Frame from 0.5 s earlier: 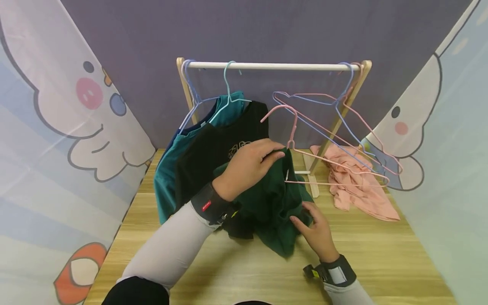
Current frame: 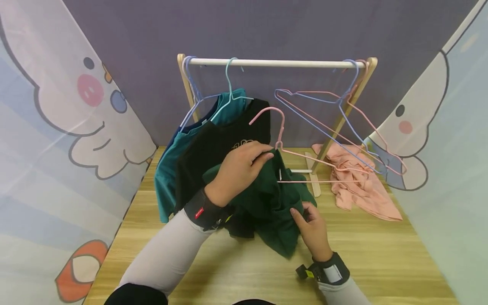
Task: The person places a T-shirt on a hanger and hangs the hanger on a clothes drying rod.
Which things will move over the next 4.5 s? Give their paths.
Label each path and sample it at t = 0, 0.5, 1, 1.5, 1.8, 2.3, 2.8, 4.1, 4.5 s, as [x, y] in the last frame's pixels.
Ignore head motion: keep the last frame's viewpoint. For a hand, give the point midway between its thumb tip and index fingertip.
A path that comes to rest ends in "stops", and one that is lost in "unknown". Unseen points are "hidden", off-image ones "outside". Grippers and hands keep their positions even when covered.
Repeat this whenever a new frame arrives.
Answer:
dark green T-shirt: [271, 203] [275, 206] [284, 206] [298, 207] [301, 203] [301, 203] [280, 199] [275, 206] [277, 212]
pink wire hanger: [279, 150] [266, 155] [261, 158] [257, 155] [256, 154] [262, 160] [272, 164] [275, 174] [288, 174]
left hand: [273, 154] [259, 159] [255, 161] [248, 159] [245, 157] [250, 162] [262, 170] [258, 184] [247, 192]
right hand: [294, 213] [310, 207] [336, 198] [357, 176] [359, 173] [357, 180] [318, 190] [319, 188] [323, 188]

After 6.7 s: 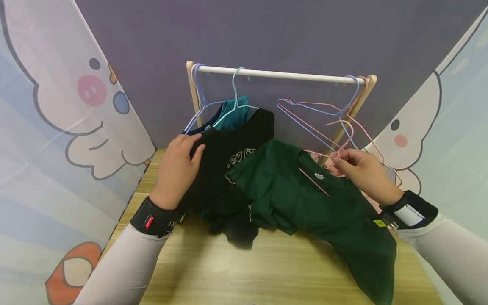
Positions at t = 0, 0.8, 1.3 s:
dark green T-shirt: [313, 203] [301, 185] [289, 171]
pink wire hanger: [333, 156] [313, 121] [296, 93]
black printed T-shirt: [223, 165] [225, 172] [228, 178]
left hand: [199, 139] [208, 143] [214, 143]
right hand: [338, 163] [314, 123] [294, 93]

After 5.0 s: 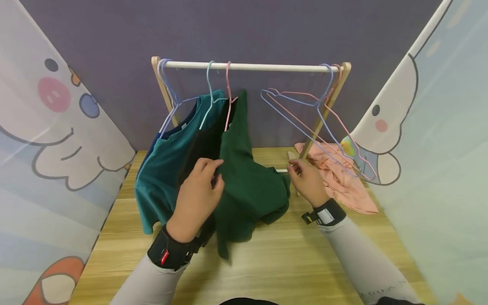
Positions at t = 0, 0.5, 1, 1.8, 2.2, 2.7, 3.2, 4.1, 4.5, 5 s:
pink T-shirt: [342, 178] [331, 174] [325, 172] [329, 185] [331, 194] [328, 210] [304, 215] [282, 217] [280, 218] [284, 223]
left hand: [218, 169] [216, 170] [216, 172] [216, 173] [215, 173] [215, 172] [212, 171] stops

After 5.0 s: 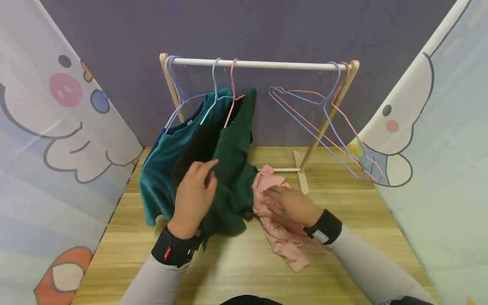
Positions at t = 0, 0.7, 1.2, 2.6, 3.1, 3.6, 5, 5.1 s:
blue wire hanger: [324, 105] [324, 105] [322, 106] [319, 162] [312, 178] [315, 179] [309, 182] [310, 183]
left hand: [212, 168] [213, 167] [214, 168] [213, 168] [206, 167] [261, 184] [271, 197] [271, 191]
right hand: [267, 202] [332, 128] [337, 136] [335, 191] [325, 207] [326, 209] [322, 212] [323, 212]

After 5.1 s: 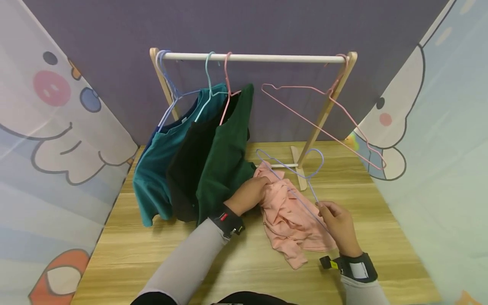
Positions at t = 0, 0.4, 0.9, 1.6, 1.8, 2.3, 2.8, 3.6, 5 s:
blue wire hanger: [308, 179] [308, 178] [311, 177] [329, 177] [338, 178] [354, 188] [345, 191] [328, 191] [289, 198]
left hand: [269, 188] [265, 197] [270, 176] [250, 169] [244, 165] [240, 156] [243, 162] [263, 185] [287, 200]
right hand: [321, 208] [321, 208] [325, 207] [345, 210] [353, 212] [371, 224] [364, 226] [349, 223] [313, 221]

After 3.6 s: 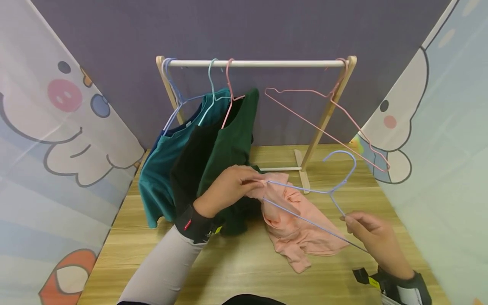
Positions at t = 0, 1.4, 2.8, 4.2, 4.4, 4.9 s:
pink T-shirt: [294, 220] [292, 223] [292, 215] [315, 205] stops
blue wire hanger: [330, 193] [291, 199] [280, 165] [285, 160] [277, 159] [273, 160]
left hand: [264, 186] [288, 201] [277, 165] [283, 167] [276, 165] [271, 166]
right hand: [351, 225] [315, 223] [301, 222] [370, 161] [375, 154] [370, 151]

